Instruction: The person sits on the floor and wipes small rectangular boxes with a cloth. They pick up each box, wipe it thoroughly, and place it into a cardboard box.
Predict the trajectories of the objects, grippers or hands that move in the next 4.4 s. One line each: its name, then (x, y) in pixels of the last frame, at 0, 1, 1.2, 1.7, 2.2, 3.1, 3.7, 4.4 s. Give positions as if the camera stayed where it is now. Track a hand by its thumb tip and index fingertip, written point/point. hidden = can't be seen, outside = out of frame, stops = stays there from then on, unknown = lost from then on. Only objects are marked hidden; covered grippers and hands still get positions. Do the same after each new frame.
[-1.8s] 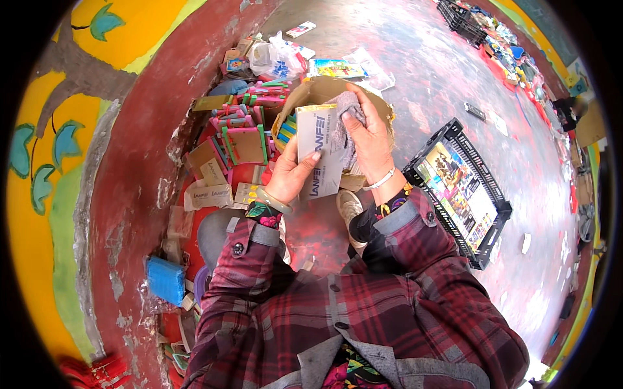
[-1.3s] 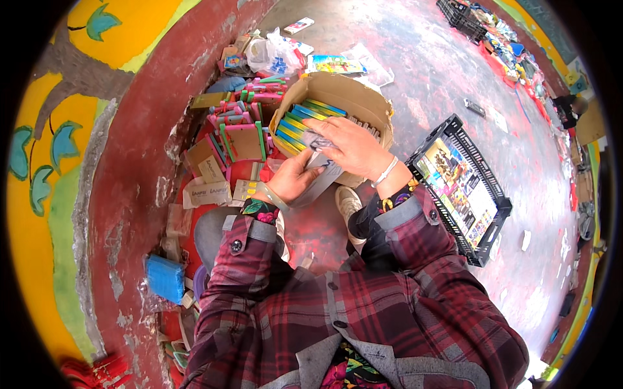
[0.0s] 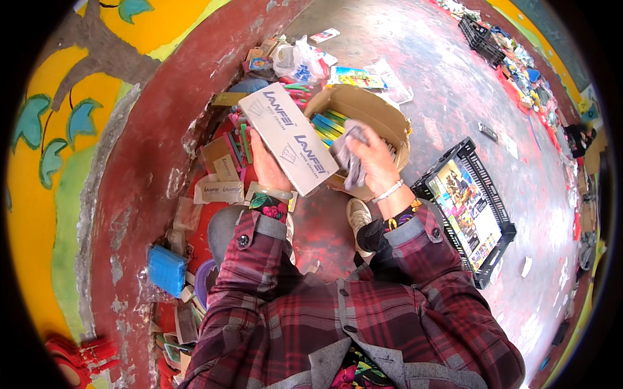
white LANFEI box: (288, 137) (339, 170) (335, 168) (329, 160) (304, 145) (261, 137) (310, 150) (345, 152)
grey-purple cloth: (349, 153) (351, 127) (372, 136) (356, 135) (329, 161) (323, 174) (383, 124) (377, 133)
left hand: (249, 128)/(286, 110) (318, 146)/(342, 144) (307, 144)/(343, 142) (317, 142)/(321, 134) (289, 131)/(292, 123) (236, 135)/(251, 117) (271, 132)/(303, 118) (349, 191)/(344, 134)
right hand: (347, 139)/(346, 125) (346, 125)/(358, 100) (374, 108)/(377, 104) (363, 110)/(345, 107) (322, 147)/(323, 129) (327, 165)/(318, 149) (414, 109)/(389, 97) (384, 118)/(376, 101)

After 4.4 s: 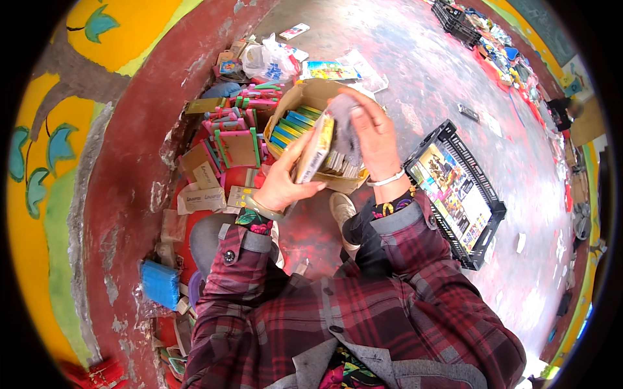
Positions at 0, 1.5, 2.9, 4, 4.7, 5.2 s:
white LANFEI box: (314, 149) (257, 140) (266, 159) (271, 152) (288, 161) (287, 158)
grey-purple cloth: (345, 126) (268, 159) (324, 134) (308, 163) (274, 179) (268, 169)
left hand: (323, 188)/(312, 130) (221, 134)/(260, 115) (238, 136)/(261, 125) (233, 134)/(269, 115) (251, 140)/(283, 128) (250, 157)/(269, 134)
right hand: (350, 109)/(341, 93) (269, 212)/(249, 187) (336, 112)/(321, 113) (299, 139)/(307, 132) (276, 186)/(266, 145) (273, 195)/(258, 159)

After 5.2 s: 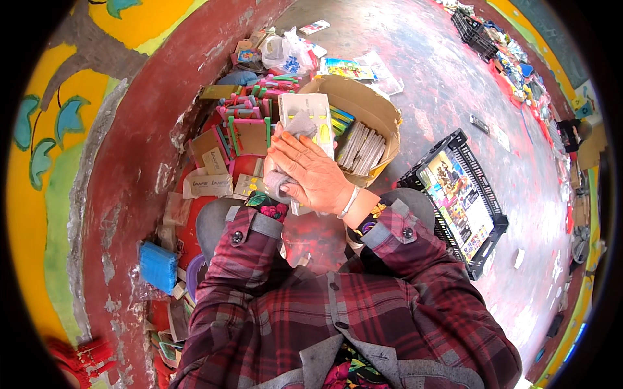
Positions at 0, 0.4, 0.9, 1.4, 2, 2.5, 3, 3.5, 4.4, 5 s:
white LANFEI box: (308, 148) (323, 159) (313, 153) (276, 135) (286, 136) (265, 134) (271, 138) (281, 141) (329, 173) (312, 160)
grey-purple cloth: (289, 156) (349, 126) (311, 126) (279, 184) (350, 126) (280, 177) (332, 145) (344, 134) (357, 119) (297, 145)
left hand: (271, 142)/(293, 122) (297, 130)/(326, 127) (278, 124)/(313, 117) (243, 121)/(277, 109) (244, 117)/(288, 98) (225, 125)/(252, 101) (238, 120)/(262, 103) (249, 121)/(277, 118) (321, 139)/(336, 138) (267, 124)/(300, 122)
right hand: (290, 182)/(280, 145) (351, 104)/(359, 90) (310, 130)/(318, 100) (283, 202)/(265, 176) (359, 102)/(356, 93) (289, 182)/(277, 168) (330, 131)/(327, 118) (365, 110)/(344, 99) (365, 105)/(363, 97) (308, 153)/(302, 137)

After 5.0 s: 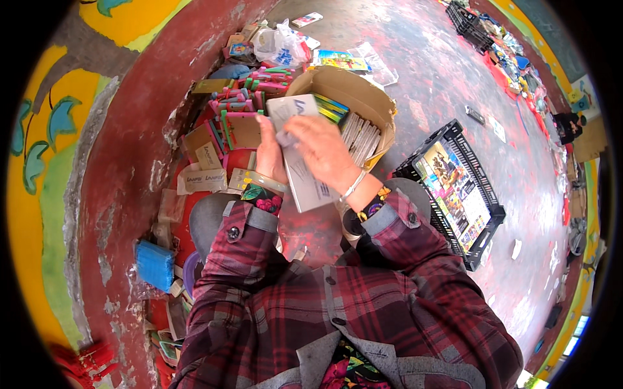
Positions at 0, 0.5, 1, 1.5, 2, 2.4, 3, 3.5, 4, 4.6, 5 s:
white LANFEI box: (303, 152) (270, 130) (293, 131) (326, 107) (343, 132) (344, 134) (341, 134) (344, 133) (338, 131) stops
grey-purple cloth: (287, 137) (349, 132) (271, 125) (197, 126) (220, 129) (223, 131) (222, 135) (225, 134) (236, 128) (370, 143) (341, 154)
left hand: (256, 117)/(289, 114) (240, 115)/(258, 99) (267, 108)/(280, 101) (174, 110)/(185, 97) (189, 115)/(209, 102) (194, 115)/(214, 105) (192, 119)/(210, 110) (197, 119)/(215, 110) (218, 111)/(235, 102) (220, 125)/(235, 120) (197, 200)/(203, 199)
right hand: (299, 145)/(292, 129) (343, 124)/(334, 113) (306, 110)/(300, 108) (348, 101)/(337, 94) (350, 137)/(343, 136) (345, 140)/(341, 139) (341, 140)/(337, 139) (338, 147)/(336, 144) (295, 108)/(292, 101) (372, 123)/(362, 124) (343, 140)/(332, 131)

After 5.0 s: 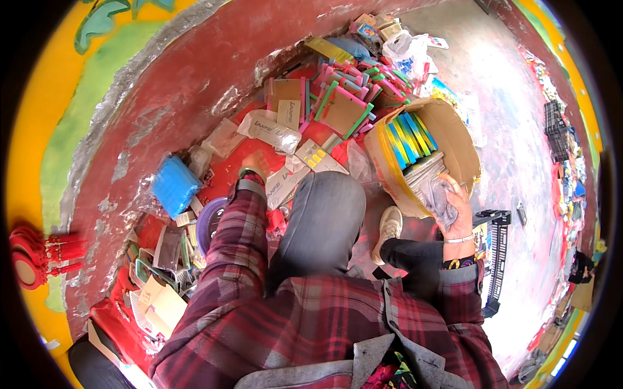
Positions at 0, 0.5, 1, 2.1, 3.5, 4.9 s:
grey-purple cloth: (439, 200) (431, 206) (433, 210) (424, 216) (439, 229) hidden
flat cardboard box with yellow tabs: (320, 159) (320, 159) (324, 165) (408, 135) (428, 162) (449, 203)
left hand: (257, 149)/(263, 151) (312, 168)/(308, 165) (304, 157)/(295, 151) (350, 124)/(365, 104) (387, 126)/(409, 130) (409, 158)/(424, 170)
right hand: (449, 191)/(442, 176) (439, 194)/(431, 186) (441, 200)/(435, 193) (435, 186)/(416, 185) (444, 198)/(444, 164) (430, 210)/(439, 202)

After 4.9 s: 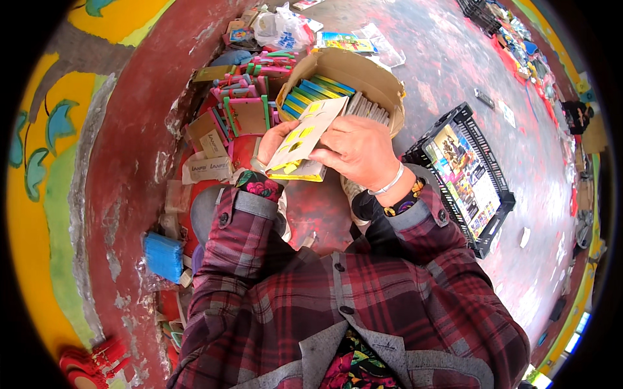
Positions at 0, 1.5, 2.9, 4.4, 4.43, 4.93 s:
grey-purple cloth: hidden (352, 172) (288, 168) (281, 190) (282, 190) (343, 125)
flat cardboard box with yellow tabs: (306, 141) (295, 119) (298, 128) (302, 131) (302, 130) (321, 151)
left hand: (295, 122)/(316, 122) (290, 128)/(307, 105) (258, 113)/(302, 100) (273, 116)/(321, 113) (273, 116)/(320, 112) (291, 122)/(329, 117)
right hand: (317, 156)/(324, 143) (324, 142)/(326, 147) (314, 177)/(294, 156) (302, 200)/(289, 198) (303, 200)/(290, 198) (350, 119)/(342, 108)

